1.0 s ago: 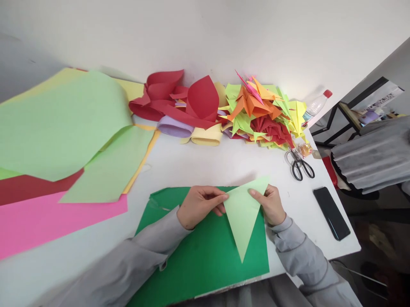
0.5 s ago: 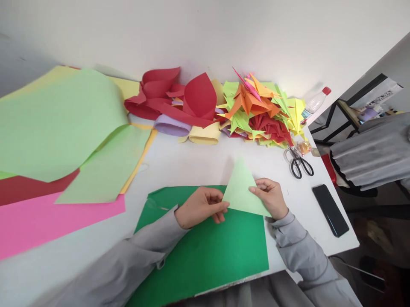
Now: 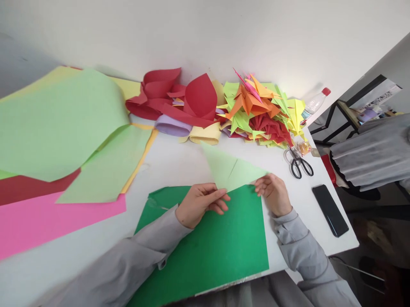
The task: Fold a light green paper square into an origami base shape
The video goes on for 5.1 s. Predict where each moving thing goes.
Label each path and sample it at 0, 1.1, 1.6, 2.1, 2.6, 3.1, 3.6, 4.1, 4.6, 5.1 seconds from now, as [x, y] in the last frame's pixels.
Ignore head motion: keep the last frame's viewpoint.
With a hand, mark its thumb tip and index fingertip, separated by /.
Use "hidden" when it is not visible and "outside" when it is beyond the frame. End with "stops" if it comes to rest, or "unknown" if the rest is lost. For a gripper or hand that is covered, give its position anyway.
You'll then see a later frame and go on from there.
light green folded origami paper: [231, 171] [224, 175] [229, 183] [225, 180] [221, 177] [222, 178] [222, 172] [236, 183] stops
left hand: [231, 191]/[227, 200] [229, 197]/[223, 204] [235, 205]/[227, 214] [227, 202]/[221, 210] [224, 201]/[218, 209] [225, 202]/[218, 210] [222, 198]/[216, 205] [240, 209]/[233, 215] [240, 213]/[232, 219] [237, 213]/[229, 221]
right hand: [269, 175]/[259, 179] [263, 181]/[267, 185] [237, 199]/[241, 201] [253, 190]/[264, 193] [259, 188]/[269, 191] [265, 185]/[273, 190] [276, 176]/[280, 185] [233, 209]/[234, 208] [235, 208]/[240, 209] [241, 208]/[246, 207]

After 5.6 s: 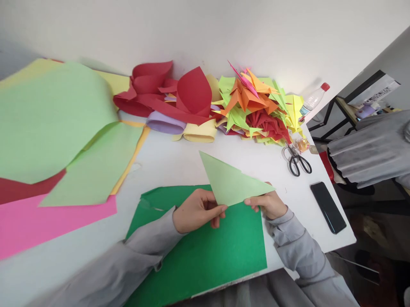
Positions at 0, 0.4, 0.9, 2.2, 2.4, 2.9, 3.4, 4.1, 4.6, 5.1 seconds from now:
light green folded origami paper: [230, 183] [228, 183] [225, 181] [232, 185] [233, 185] [241, 182] [237, 186] [224, 183] [224, 183] [233, 180]
left hand: [233, 211]/[224, 220] [231, 209]/[223, 219] [228, 208]/[220, 217] [237, 211]/[229, 218] [238, 211]/[230, 220] [237, 208]/[230, 217] [236, 204]/[228, 213] [236, 201]/[228, 210] [236, 204]/[230, 205] [231, 200]/[225, 201]
right hand: [243, 202]/[249, 203] [246, 199]/[253, 201] [252, 196]/[261, 195] [232, 207]/[235, 208] [232, 207]/[234, 210] [238, 204]/[244, 205] [238, 209]/[234, 209] [233, 205]/[236, 206] [232, 210]/[237, 208] [241, 204]/[246, 203]

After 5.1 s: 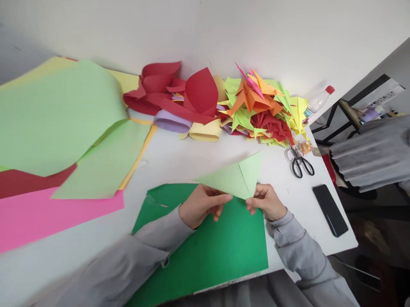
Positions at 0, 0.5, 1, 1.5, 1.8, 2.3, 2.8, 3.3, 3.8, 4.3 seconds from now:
light green folded origami paper: [237, 179] [231, 184] [232, 183] [227, 186] [233, 182] [240, 178] [246, 173] [234, 205] [231, 206] [228, 171]
left hand: [235, 198]/[228, 200] [239, 202]/[228, 217] [237, 199]/[221, 217] [238, 202]/[223, 221] [236, 200]/[225, 210] [229, 192]/[220, 199] [219, 184]/[212, 189] [216, 184]/[226, 190] [231, 204]/[245, 185] [233, 178]/[228, 156]
right hand: [245, 203]/[249, 202] [238, 207]/[238, 207] [235, 207]/[249, 205] [238, 202]/[243, 205] [241, 200]/[247, 204] [246, 197]/[253, 200] [251, 191]/[260, 195] [251, 216]/[253, 215] [238, 199]/[240, 191] [238, 193]/[239, 166]

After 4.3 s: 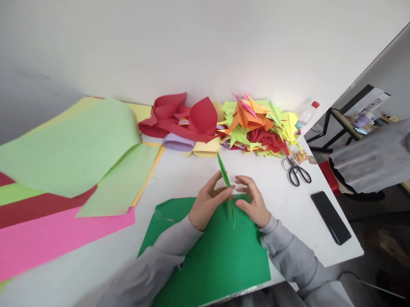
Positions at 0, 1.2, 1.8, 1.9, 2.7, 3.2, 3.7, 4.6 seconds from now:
light green folded origami paper: [227, 183] [227, 200] [234, 194] [235, 196] [236, 201] [240, 206] [241, 211] [241, 207]
left hand: [232, 189]/[227, 169] [237, 199]/[230, 176] [225, 193]/[226, 175] [222, 192]/[227, 175] [221, 188]/[233, 181] [221, 179]/[232, 183] [231, 188]/[233, 192] [230, 190]/[233, 190]
right hand: [236, 203]/[237, 178] [232, 208]/[235, 187] [246, 196]/[246, 182] [249, 196]/[247, 182] [250, 193]/[247, 188] [246, 197]/[243, 193] [246, 196]/[244, 193] [253, 188]/[251, 181]

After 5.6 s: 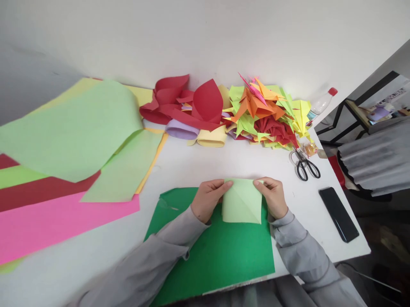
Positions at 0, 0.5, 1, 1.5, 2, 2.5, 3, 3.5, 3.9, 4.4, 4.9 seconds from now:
light green folded origami paper: [242, 201] [241, 218] [245, 227] [247, 234] [247, 227] [250, 209] [251, 205] [252, 203] [252, 205] [243, 229] [242, 230]
left hand: [235, 184]/[232, 194] [241, 194]/[240, 199] [250, 205]/[227, 215] [247, 202]/[242, 215] [246, 202]/[243, 212] [243, 200]/[241, 204] [242, 195]/[243, 198] [244, 200]/[242, 197] [242, 197]/[241, 200] [247, 207]/[240, 214] [247, 205]/[234, 214]
right hand: [254, 182]/[253, 185] [251, 192]/[251, 197] [246, 193]/[248, 199] [248, 192]/[248, 202] [247, 192]/[249, 197] [257, 182]/[257, 187] [261, 179]/[260, 184] [262, 177]/[263, 182] [261, 178]/[262, 183] [244, 195]/[247, 206] [242, 198]/[247, 204]

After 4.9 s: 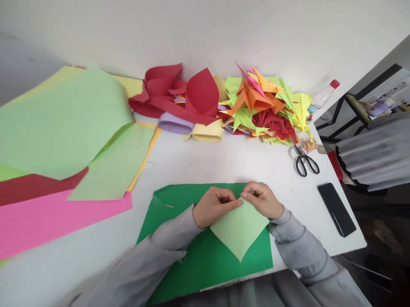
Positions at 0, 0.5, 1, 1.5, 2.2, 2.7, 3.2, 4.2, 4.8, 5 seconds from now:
light green folded origami paper: [240, 227] [252, 209] [253, 200] [253, 200] [246, 219] [245, 223] [246, 222] [244, 226] [237, 219] [232, 212]
left hand: [245, 202]/[232, 211] [241, 198]/[233, 206] [237, 195]/[235, 198] [236, 195]/[235, 202] [238, 200]/[237, 207] [238, 202]/[238, 207] [237, 201]/[235, 207] [240, 203]/[236, 211] [234, 197]/[229, 204] [228, 192]/[223, 199]
right hand: [240, 195]/[245, 201] [257, 178]/[259, 185] [263, 173]/[264, 179] [262, 173]/[263, 179] [244, 199]/[244, 202] [241, 201]/[242, 205] [243, 200]/[243, 204] [241, 204]/[244, 206] [255, 194]/[257, 196] [261, 186]/[263, 188]

